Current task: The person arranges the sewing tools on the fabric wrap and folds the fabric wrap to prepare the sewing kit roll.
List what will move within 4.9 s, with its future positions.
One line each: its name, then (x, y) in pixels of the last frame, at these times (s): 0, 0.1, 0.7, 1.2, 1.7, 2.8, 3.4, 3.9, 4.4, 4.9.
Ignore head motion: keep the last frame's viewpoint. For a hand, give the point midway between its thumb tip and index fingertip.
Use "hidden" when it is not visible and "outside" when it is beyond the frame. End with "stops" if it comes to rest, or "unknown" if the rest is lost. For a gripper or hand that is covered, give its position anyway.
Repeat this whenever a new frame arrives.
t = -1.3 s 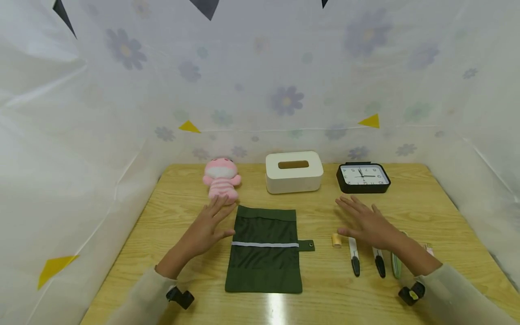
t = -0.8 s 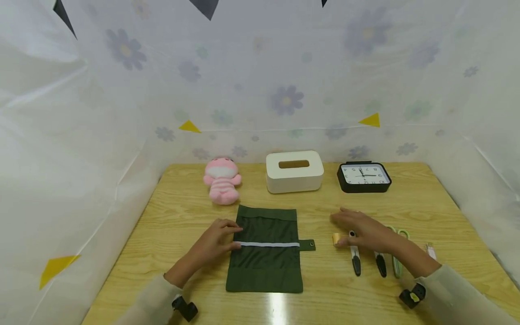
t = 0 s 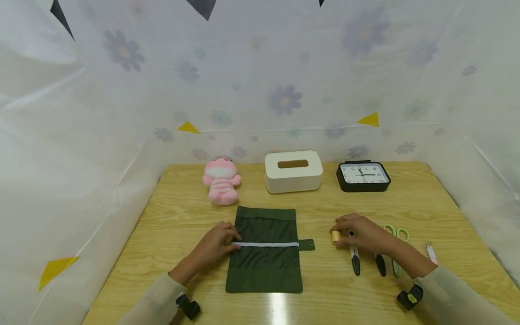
small yellow thread spool: (336, 237) (335, 236) (320, 230) (297, 227) (274, 224) (244, 233) (243, 235) (242, 237) stops
right hand: (335, 238) (335, 237) (320, 231) (296, 228) (273, 226) (243, 230) (241, 232) stops

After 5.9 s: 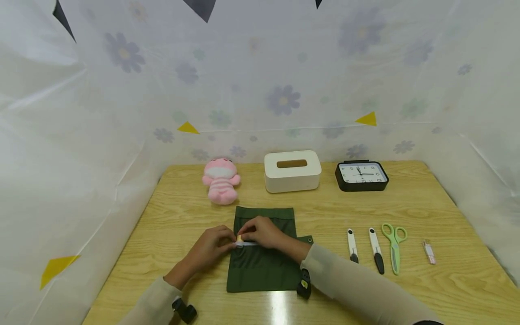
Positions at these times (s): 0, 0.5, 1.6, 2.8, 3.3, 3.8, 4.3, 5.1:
left hand: (239, 245) (239, 247) (241, 247) (255, 243) stops
right hand: (241, 236) (241, 240) (248, 236) (308, 222) (340, 222) (351, 231) (351, 237) (351, 236)

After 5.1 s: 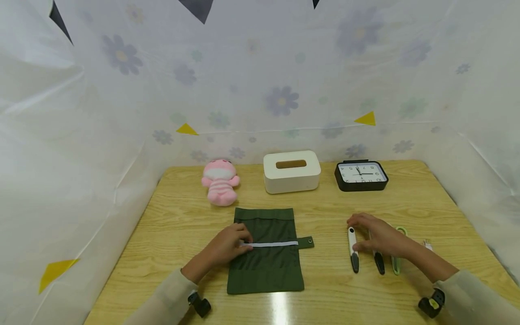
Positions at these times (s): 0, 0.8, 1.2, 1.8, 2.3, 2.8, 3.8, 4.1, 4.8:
white thread snips with black cap: (353, 249) (344, 237) (335, 233) (311, 227) (286, 222) (263, 220) (254, 239) (253, 245) (252, 258)
right hand: (351, 236) (346, 224) (336, 218) (312, 212) (287, 208) (267, 207) (254, 226) (254, 231) (253, 239)

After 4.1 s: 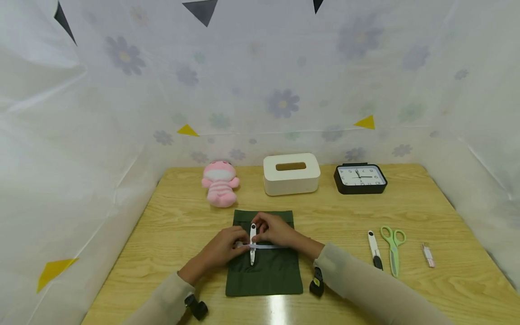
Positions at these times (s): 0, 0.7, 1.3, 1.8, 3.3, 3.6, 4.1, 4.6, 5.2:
white thread snips with black cap: (253, 246) (251, 259) stops
white thread snips with black cap: (375, 253) (375, 253) (375, 253) (375, 253) (375, 253) (381, 256) (378, 253) (373, 242) (343, 231)
left hand: (253, 247) (251, 247) (252, 247) (254, 247) (256, 247) (257, 248) (264, 247) (265, 249) (268, 249)
right hand: (253, 232) (252, 240) (253, 238) (275, 225) (371, 234) (372, 236) (371, 237) (362, 225) (337, 213)

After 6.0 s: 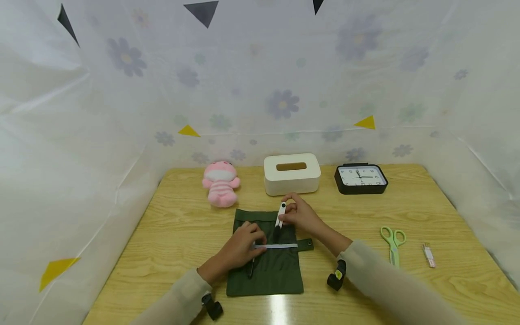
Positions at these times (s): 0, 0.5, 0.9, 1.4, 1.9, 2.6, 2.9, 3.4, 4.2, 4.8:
white thread snips with black cap: (279, 223) (271, 226) (269, 230) (268, 235) (266, 242) (267, 249) (267, 250) (266, 252) (266, 255) (267, 262)
right hand: (283, 209) (274, 213) (272, 218) (269, 222) (267, 227) (267, 232) (266, 234) (266, 236) (268, 233) (301, 218)

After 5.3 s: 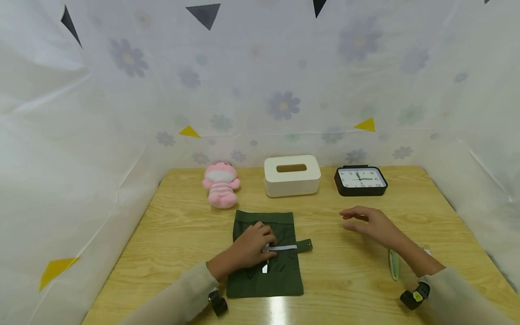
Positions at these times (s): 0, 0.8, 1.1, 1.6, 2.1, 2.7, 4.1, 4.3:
light green scissors: (394, 259) (394, 259) (395, 252) (394, 252) (396, 253) (392, 250) (317, 217) (302, 216)
right hand: (345, 218) (386, 231) (387, 239) (385, 239) (394, 238) (392, 237) (323, 205) (308, 204)

